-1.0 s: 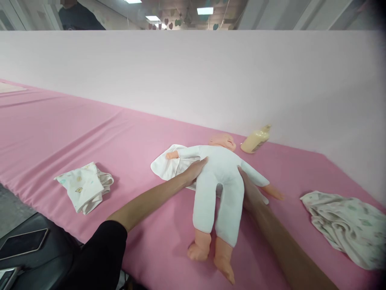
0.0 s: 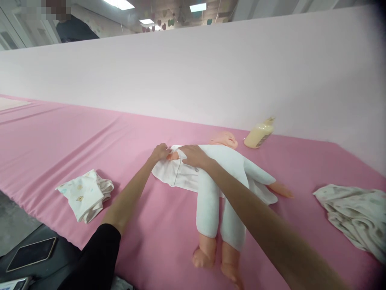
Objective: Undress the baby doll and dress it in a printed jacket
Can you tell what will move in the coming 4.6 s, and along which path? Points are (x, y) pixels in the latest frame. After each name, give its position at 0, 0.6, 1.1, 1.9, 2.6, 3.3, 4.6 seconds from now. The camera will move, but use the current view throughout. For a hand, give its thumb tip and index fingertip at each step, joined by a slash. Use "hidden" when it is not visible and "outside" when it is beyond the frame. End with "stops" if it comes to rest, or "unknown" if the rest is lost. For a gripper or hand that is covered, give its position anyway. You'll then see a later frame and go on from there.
baby doll with white cloth body: (224, 168) (226, 166) (227, 166) (229, 165) (227, 165) (227, 165) (218, 173)
white printed baby jacket: (179, 172) (180, 168) (181, 167) (183, 171) (181, 170) (180, 168) (186, 164)
left hand: (171, 152)/(166, 153) (169, 143)/(166, 146) (176, 132)/(172, 135) (181, 156)/(176, 151) (173, 149)/(169, 146) (178, 141)/(180, 139) (201, 135)/(200, 137)
right hand: (185, 159)/(179, 153) (182, 151)/(181, 145) (183, 150)/(180, 146) (184, 150)/(179, 144) (182, 152)/(179, 146) (182, 155)/(178, 146) (196, 154)/(198, 145)

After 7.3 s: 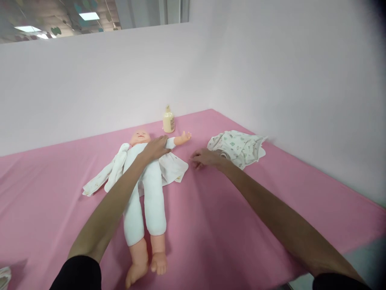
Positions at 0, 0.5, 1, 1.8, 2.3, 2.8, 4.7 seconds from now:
left hand: (170, 149)/(167, 146) (169, 147)/(165, 144) (169, 148)/(166, 145) (171, 151)/(168, 146) (174, 157)/(173, 151) (180, 157)/(179, 151) (179, 152)/(178, 147)
right hand: (190, 159)/(191, 159) (176, 173)/(182, 169) (192, 138)/(195, 138) (179, 147)/(177, 140) unknown

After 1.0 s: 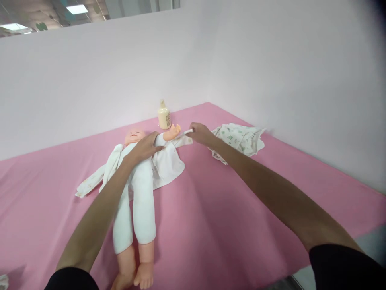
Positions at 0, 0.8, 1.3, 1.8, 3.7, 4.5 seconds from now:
left hand: (163, 146)/(160, 143) (165, 149)/(163, 143) (169, 155)/(169, 148) (175, 155)/(174, 149) (174, 150)/(173, 144) (176, 151)/(172, 148)
right hand: (187, 134)/(191, 134) (175, 144)/(173, 137) unknown

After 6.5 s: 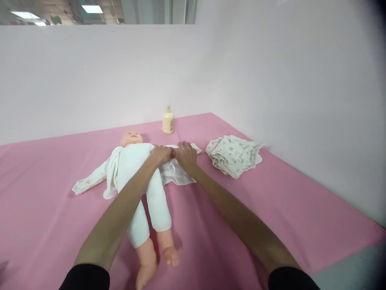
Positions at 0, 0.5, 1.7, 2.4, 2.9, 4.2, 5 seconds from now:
baby doll with white cloth body: (138, 168) (138, 167) (140, 171) (138, 178) stops
white printed baby jacket: (171, 170) (171, 169) (166, 168) (154, 166) (150, 171) (141, 170) (142, 171)
left hand: (173, 155)/(169, 155) (171, 156)/(169, 156) (155, 150)/(154, 148) (117, 172)/(113, 174) (124, 162)/(120, 168) (127, 170)/(135, 152) (133, 147)/(136, 147)
right hand: (179, 148)/(178, 150) (180, 147)/(177, 148) (163, 151)/(163, 153) (148, 156)/(152, 159) (143, 152)/(149, 159) (136, 152)/(137, 154) (139, 144)/(140, 146)

